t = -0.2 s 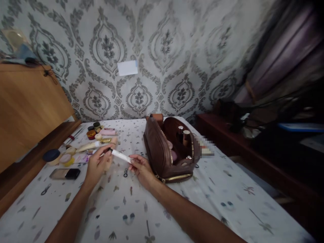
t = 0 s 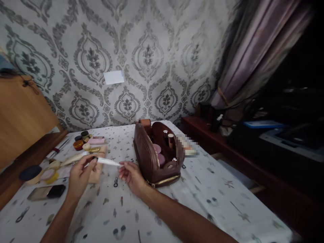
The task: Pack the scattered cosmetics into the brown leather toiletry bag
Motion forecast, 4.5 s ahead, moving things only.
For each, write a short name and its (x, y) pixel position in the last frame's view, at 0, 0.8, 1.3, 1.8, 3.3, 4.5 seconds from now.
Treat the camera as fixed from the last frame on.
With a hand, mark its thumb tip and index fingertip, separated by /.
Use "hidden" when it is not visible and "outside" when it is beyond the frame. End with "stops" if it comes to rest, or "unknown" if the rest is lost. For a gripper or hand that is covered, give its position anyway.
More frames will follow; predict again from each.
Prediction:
white tube with black cap: (107, 161) (153, 127) (160, 131) hidden hidden hidden
left hand: (96, 158)/(97, 156) (147, 119)/(148, 121) (156, 124)/(158, 126) (159, 131)/(162, 132) (163, 127)/(165, 129) (156, 136)/(170, 136)

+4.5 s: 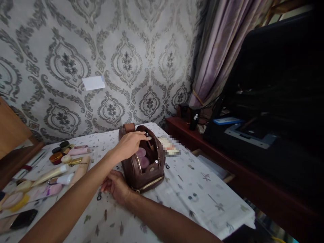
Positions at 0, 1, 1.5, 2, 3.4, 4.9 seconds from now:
cream jar with navy lid: (2, 198) (2, 198) (2, 198) (2, 198) (2, 198) (66, 177)
left hand: (137, 140)/(150, 139) (132, 138)/(138, 138) (122, 149)/(130, 146) (97, 173)/(104, 170) (78, 173)/(78, 166) (53, 184)/(61, 163)
right hand: (104, 172)/(103, 178) (104, 170)/(102, 178) (104, 172)/(102, 178) (102, 172)/(99, 177) (86, 190)/(88, 191) (81, 191)/(80, 190)

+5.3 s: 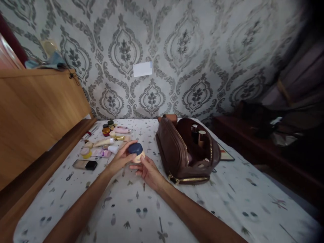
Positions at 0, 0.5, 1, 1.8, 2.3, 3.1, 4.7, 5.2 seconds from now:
cream jar with navy lid: (136, 152) (136, 152) (135, 154) (135, 152) (150, 133) (184, 128) (179, 129) (179, 129)
left hand: (137, 154)/(138, 142) (132, 148)/(136, 143) (129, 148)/(136, 145) (134, 152)/(133, 143) (154, 136)/(148, 124) (181, 132)/(183, 125) (189, 120)/(184, 125) unknown

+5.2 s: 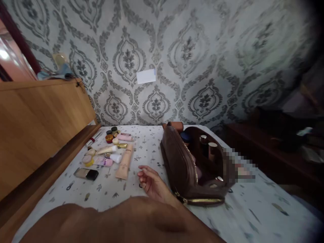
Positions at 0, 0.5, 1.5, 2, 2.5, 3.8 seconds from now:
red jar with gold lid: (109, 138) (109, 138) (109, 138) (109, 138) hidden (141, 167)
small jar with black lid: (109, 132) hidden hidden (99, 141) hidden (99, 141)
small jar with dark green lid: (114, 129) (114, 129) (113, 131) (106, 136) stops

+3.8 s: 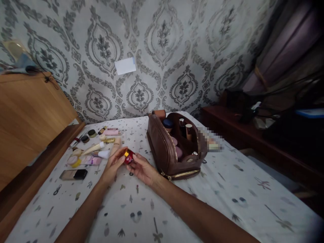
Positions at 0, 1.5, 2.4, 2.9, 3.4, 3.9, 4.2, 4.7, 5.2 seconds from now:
left hand: (125, 156)/(127, 148) (131, 161)/(125, 148) (127, 163)/(125, 158) (131, 163)/(127, 155) (131, 163)/(126, 152) (131, 164)/(126, 152) stops
right hand: (133, 155)/(133, 155) (135, 156)/(131, 153) (123, 168)/(127, 155) (128, 161)/(128, 155) (131, 157)/(131, 151) (133, 156)/(131, 152) stops

